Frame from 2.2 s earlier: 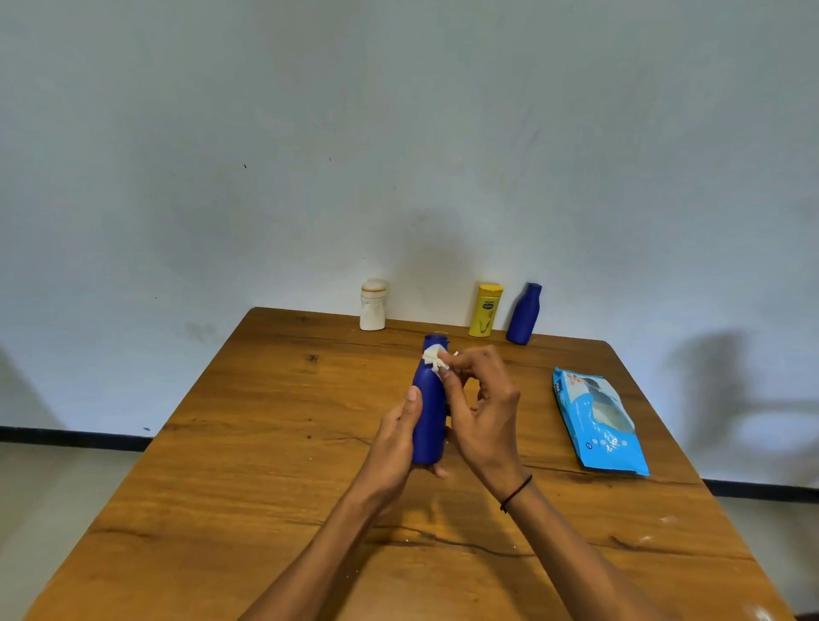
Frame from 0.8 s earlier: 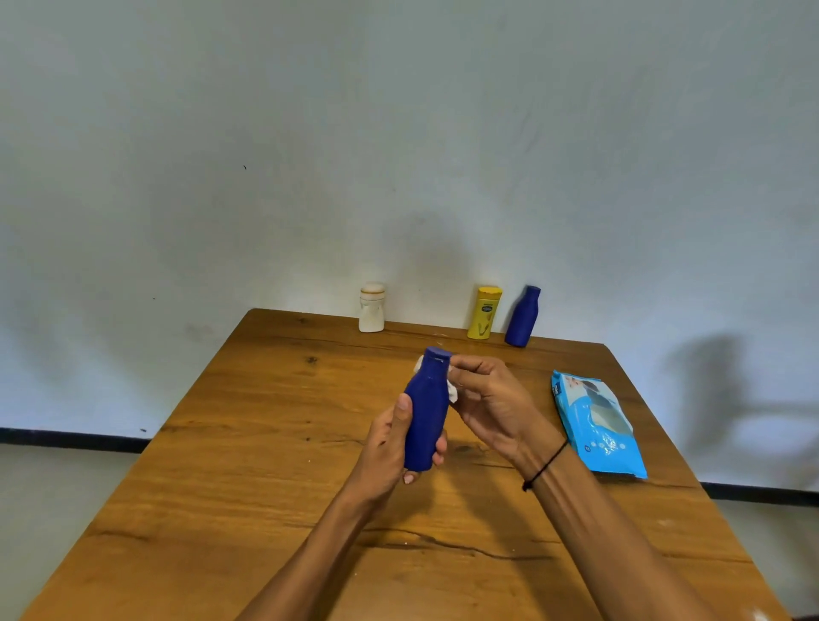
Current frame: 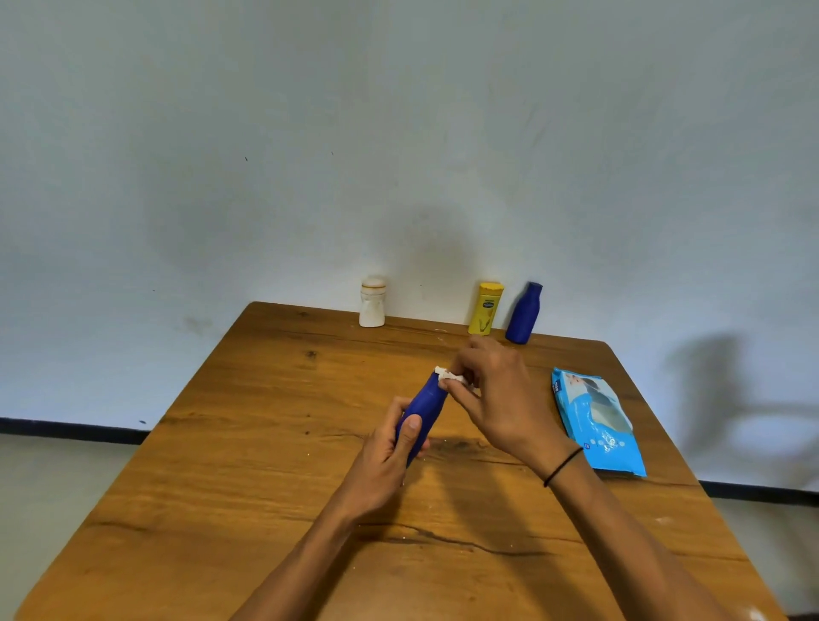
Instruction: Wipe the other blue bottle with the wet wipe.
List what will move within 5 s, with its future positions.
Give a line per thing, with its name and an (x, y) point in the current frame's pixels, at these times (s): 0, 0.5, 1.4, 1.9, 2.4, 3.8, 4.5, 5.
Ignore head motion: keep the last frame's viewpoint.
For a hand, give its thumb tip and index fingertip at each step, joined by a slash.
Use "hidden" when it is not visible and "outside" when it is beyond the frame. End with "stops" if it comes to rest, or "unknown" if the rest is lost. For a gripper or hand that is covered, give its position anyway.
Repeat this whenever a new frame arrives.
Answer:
small blue bottle: (421, 414) (419, 407) (424, 400) (417, 397) (402, 388) (397, 393) (396, 383) (407, 340)
crumpled white wet wipe: (448, 376) (448, 373) (434, 359) (422, 376) (405, 405) (408, 432) (444, 404) (445, 372)
left hand: (419, 415)/(428, 408) (424, 415)/(423, 401) (435, 402)/(419, 369) (424, 407)/(414, 364) (395, 386)/(405, 373) (397, 380)/(403, 382) (399, 383)/(402, 370) (412, 349)/(404, 327)
right hand: (443, 377)/(448, 376) (450, 381)/(450, 375) (435, 380)/(442, 345) (431, 395)/(421, 365) (417, 417)/(404, 395) (413, 447)/(401, 430) (454, 416)/(450, 406) (452, 380)/(448, 375)

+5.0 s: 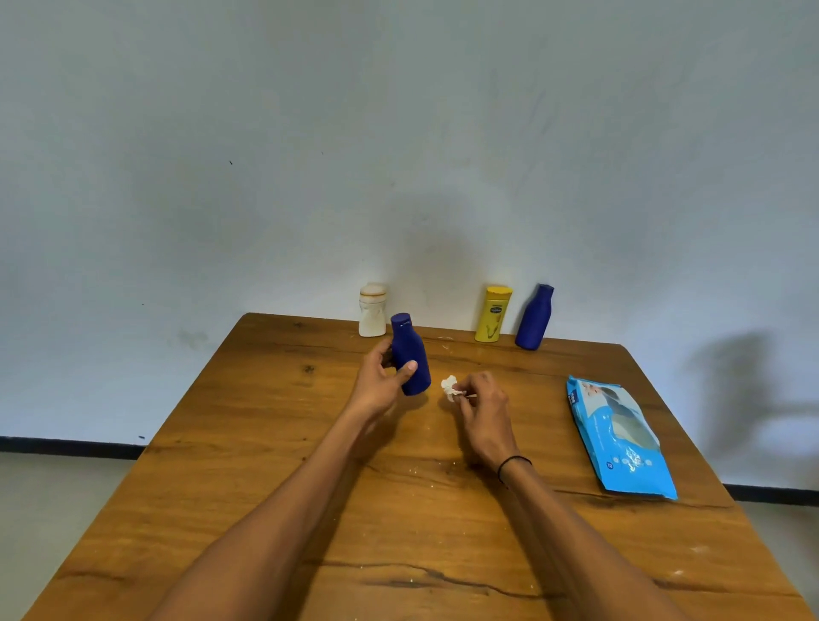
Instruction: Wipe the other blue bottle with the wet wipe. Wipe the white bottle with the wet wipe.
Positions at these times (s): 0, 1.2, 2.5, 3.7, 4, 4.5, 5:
small blue bottle: (409, 355) (446, 311) stops
crumpled white wet wipe: (452, 388) (451, 371) (449, 370) (442, 370) (428, 386) (397, 405) (410, 385)
white bottle with orange-banded cap: (372, 311) (372, 311) (370, 303) (395, 328) (399, 353) (394, 378) (403, 393)
left hand: (415, 365)/(405, 340) (444, 328)/(442, 310) (408, 306)/(405, 299) (393, 343)/(366, 294) (396, 369)/(355, 333) (371, 392)/(383, 379) (377, 410)/(390, 405)
right hand: (460, 396)/(455, 392) (457, 377)/(453, 371) (456, 378)/(451, 371) (449, 379)/(443, 369) (435, 386)/(437, 377) (404, 414)/(397, 394) (414, 406)/(418, 381)

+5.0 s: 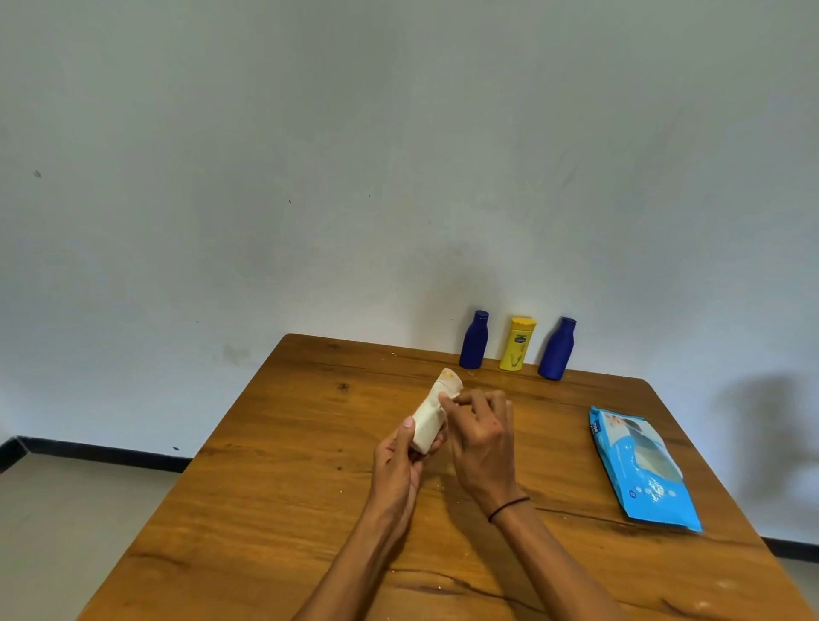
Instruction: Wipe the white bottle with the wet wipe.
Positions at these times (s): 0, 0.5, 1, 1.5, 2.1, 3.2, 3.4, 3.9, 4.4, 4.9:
crumpled white wet wipe: (442, 402) (424, 404) (421, 420) (420, 424) (428, 411) (445, 426) (469, 389) (461, 400) (453, 404) (436, 412)
white bottle with orange-banded cap: (434, 411) (429, 418) (428, 414) (424, 416) (434, 413) (431, 420) (438, 419) (443, 429) stops
left hand: (412, 423)/(422, 421) (400, 425)/(416, 422) (393, 428)/(415, 424) (389, 431)/(416, 427) (424, 430)/(422, 418) (454, 468)/(425, 415) (461, 458)/(430, 415) (468, 469)/(438, 421) (471, 470)/(439, 424) (466, 465)/(437, 427)
right hand: (445, 422)/(449, 399) (428, 445)/(426, 406) (428, 448)/(423, 414) (433, 451)/(423, 421) (440, 434)/(433, 406) (456, 446)/(450, 421) (468, 413)/(475, 390) (464, 448)/(469, 399) (460, 454)/(459, 408) (453, 471)/(442, 421)

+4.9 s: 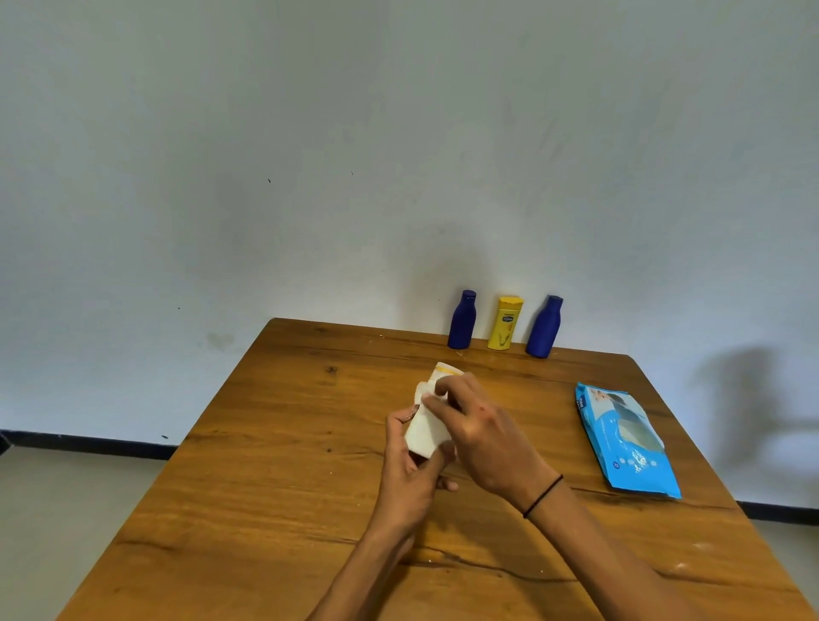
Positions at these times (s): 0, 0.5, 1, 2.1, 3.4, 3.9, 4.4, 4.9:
crumpled white wet wipe: (424, 392) (414, 399) (411, 400) (408, 401) (436, 376) (443, 373) (430, 387) (428, 449)
left hand: (453, 442)/(425, 406) (444, 441)/(419, 408) (439, 447)/(417, 413) (430, 432)/(409, 411) (435, 441)/(417, 416) (433, 438)/(416, 416) (424, 421)/(429, 404) (384, 427)/(418, 413)
right hand: (441, 448)/(430, 400) (433, 449)/(418, 409) (427, 455)/(413, 411) (418, 406)/(410, 394) (436, 408)/(441, 383) (447, 404)/(447, 378) (443, 413)/(442, 381) (433, 444)/(420, 431)

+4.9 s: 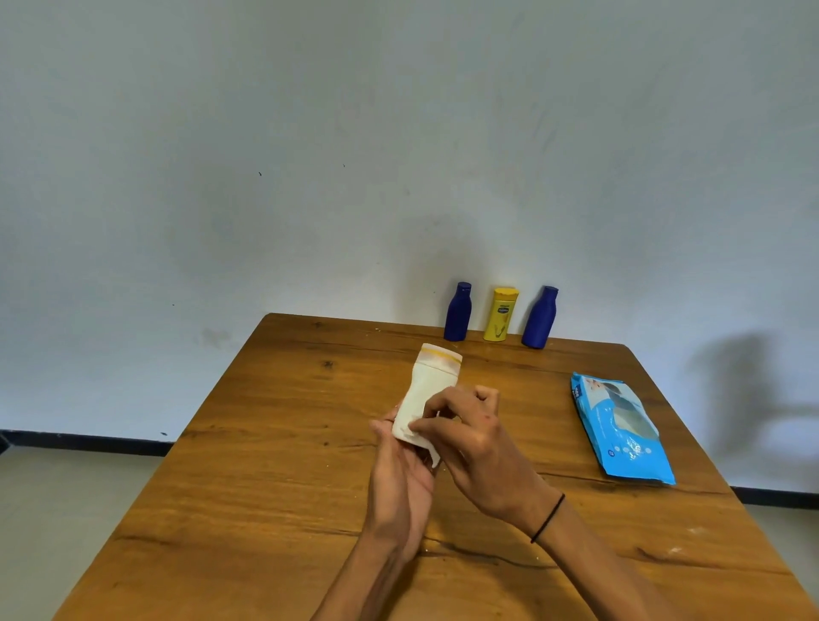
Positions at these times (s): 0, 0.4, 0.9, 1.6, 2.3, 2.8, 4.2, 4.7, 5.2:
crumpled white wet wipe: (422, 440) (427, 387) (438, 437) (445, 428) (443, 420) (455, 419) (468, 401) (467, 366) (445, 384)
white bottle with orange-banded cap: (426, 394) (437, 390) (435, 383) (428, 388) (429, 396) (426, 391) (441, 397) (441, 402) (442, 405)
left hand: (379, 419)/(413, 405) (410, 416)/(423, 401) (415, 419)/(424, 398) (404, 418)/(418, 397) (407, 419)/(416, 407) (427, 417)/(420, 400) (441, 405)/(462, 405) (437, 404)/(461, 410) (440, 407)/(472, 413)
right hand: (428, 435)/(414, 422) (438, 393)/(430, 375) (440, 434)/(426, 418) (447, 426)/(439, 405) (459, 431)/(445, 404) (447, 431)/(455, 396) (466, 401)/(474, 391) (467, 364)/(472, 363) (451, 390)/(454, 376)

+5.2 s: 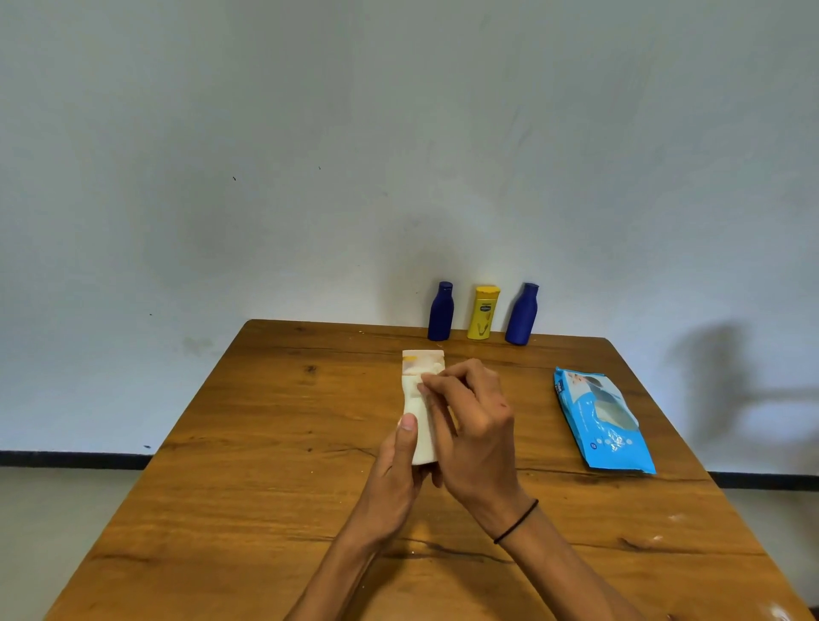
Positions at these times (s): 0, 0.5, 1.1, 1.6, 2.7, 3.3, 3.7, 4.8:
crumpled white wet wipe: (424, 385) (440, 366) (437, 368) (442, 367) (442, 363) (430, 361) (411, 368) (401, 385)
left hand: (418, 408)/(451, 413) (426, 418)/(448, 409) (411, 417)/(447, 433) (400, 416)/(433, 425) (434, 429)/(407, 378) (424, 423)/(438, 421) (413, 419)/(433, 419) (392, 422)/(435, 431)
right hand: (429, 391)/(432, 377) (441, 366)/(446, 366) (442, 362)/(444, 363) (429, 377)/(432, 368) (441, 375)/(439, 366) (437, 382)/(434, 358) (421, 393)/(420, 367) (415, 418)/(413, 382)

